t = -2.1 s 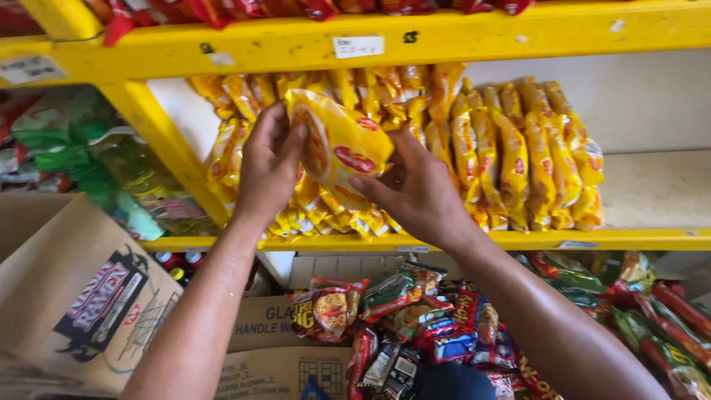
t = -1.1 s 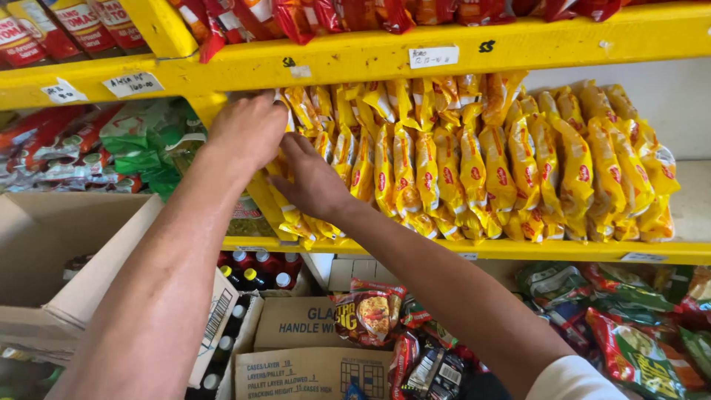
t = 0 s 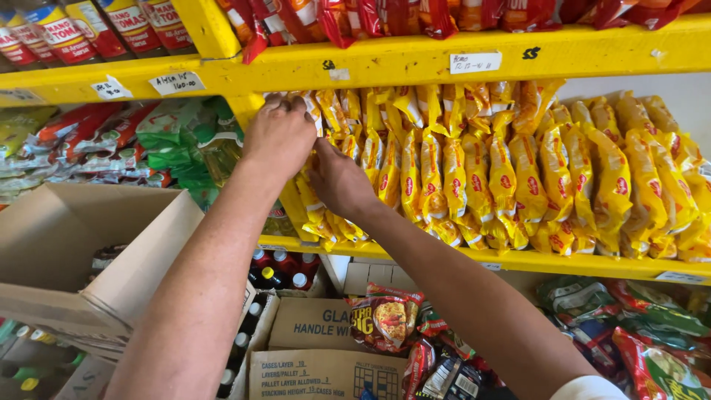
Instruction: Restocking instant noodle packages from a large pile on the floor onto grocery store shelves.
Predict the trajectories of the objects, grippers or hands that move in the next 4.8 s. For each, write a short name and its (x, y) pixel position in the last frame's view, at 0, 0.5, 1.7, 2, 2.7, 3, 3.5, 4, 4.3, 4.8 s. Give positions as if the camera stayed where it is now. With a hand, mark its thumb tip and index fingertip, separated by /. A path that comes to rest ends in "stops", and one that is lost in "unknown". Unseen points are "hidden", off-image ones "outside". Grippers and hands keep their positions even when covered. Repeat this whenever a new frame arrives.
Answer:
left hand: (298, 133)/(297, 121) (301, 135)/(300, 121) outside outside outside outside outside outside outside outside
right hand: (310, 171)/(317, 152) (311, 169)/(319, 148) outside outside outside outside outside outside outside outside

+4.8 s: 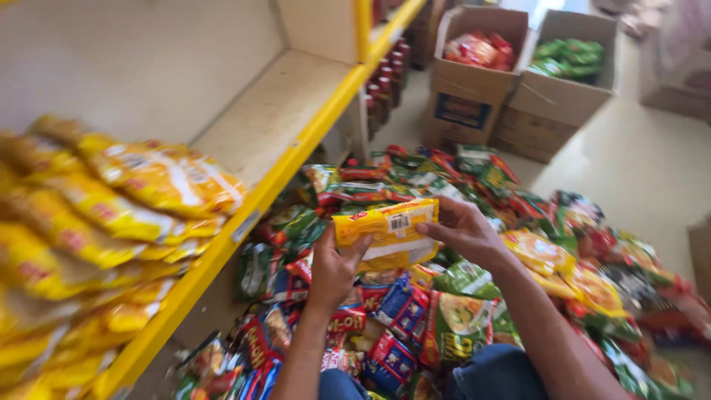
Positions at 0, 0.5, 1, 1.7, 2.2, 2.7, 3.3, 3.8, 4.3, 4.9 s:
yellow instant noodle packet: (387, 233) (209, 277) outside hidden hidden hidden outside outside outside outside
left hand: (371, 237)/(364, 227) (165, 307)/(115, 275) outside unknown
right hand: (422, 229)/(413, 215) (252, 262)/(242, 226) outside/(16, 340) unknown

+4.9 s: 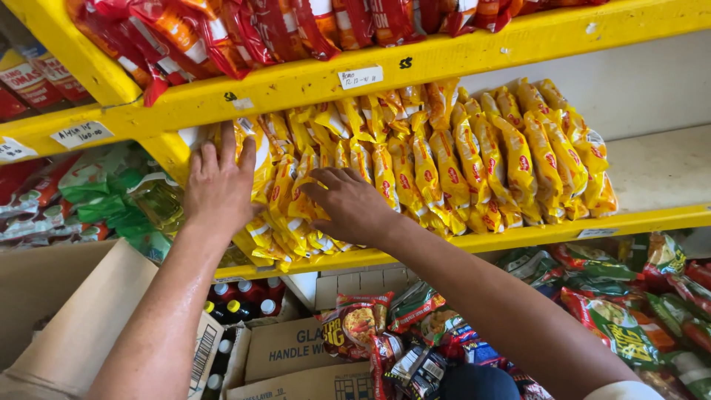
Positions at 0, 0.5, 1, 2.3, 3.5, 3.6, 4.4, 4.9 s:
left hand: (259, 209)/(249, 137) (262, 200)/(254, 132) (263, 204)/(261, 133) (629, 263)/(664, 242) outside outside outside outside
right hand: (311, 229)/(302, 185) (315, 215)/(305, 184) (314, 216)/(306, 181) (619, 280)/(652, 234) outside outside outside outside

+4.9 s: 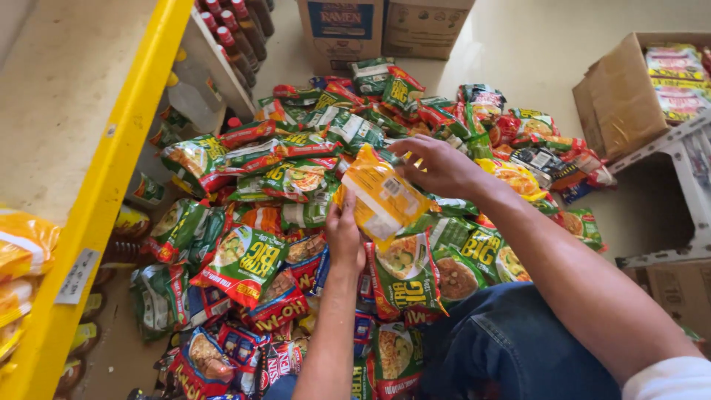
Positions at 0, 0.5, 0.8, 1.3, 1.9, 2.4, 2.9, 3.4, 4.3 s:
yellow instant noodle packet: (381, 197) (346, 196) (352, 181) (334, 193) (229, 288) outside outside hidden hidden
left hand: (348, 192)/(353, 184) (308, 191)/(325, 184) (329, 190)/(322, 184) (317, 199)/(311, 184) (211, 292)/(196, 266) outside outside unknown
right hand: (399, 165)/(390, 151) (376, 210)/(349, 183) (368, 186)/(359, 173) (354, 191)/(347, 174) (290, 239)/(283, 220) (140, 398)/(118, 352) outside unknown

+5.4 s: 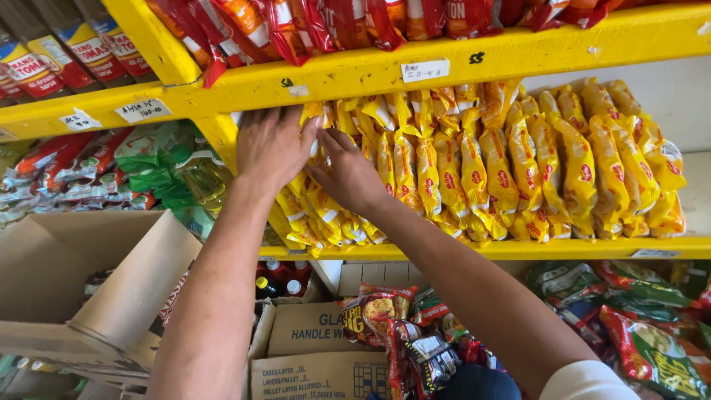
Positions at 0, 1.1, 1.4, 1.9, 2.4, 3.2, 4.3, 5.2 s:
yellow instant noodle packet: (314, 122) (309, 126) (313, 130) (313, 132) (313, 132) (323, 135) (334, 138) (331, 136)
left hand: (318, 121)/(300, 95) (324, 129)/(299, 100) (347, 172)/(333, 125) (344, 189)/(331, 143) (344, 189)/(334, 144) (320, 137)/(316, 114) (331, 139)/(310, 105) (333, 142)/(318, 118)
right hand: (308, 170)/(322, 127) (328, 174)/(321, 131) (348, 215)/(347, 180) (368, 222)/(351, 195) (364, 223)/(351, 195) (365, 227)/(357, 190) (372, 223)/(365, 190) (378, 221)/(371, 190)

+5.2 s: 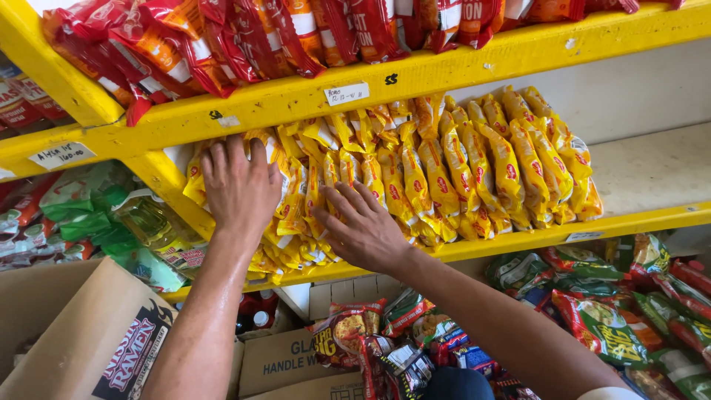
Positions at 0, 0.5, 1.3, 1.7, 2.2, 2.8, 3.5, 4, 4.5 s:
left hand: (273, 167)/(254, 146) (298, 164)/(280, 140) (556, 196)/(557, 181) outside outside outside outside outside outside
right hand: (328, 237)/(315, 208) (340, 236)/(327, 205) (554, 252)/(564, 214) outside outside outside outside outside outside

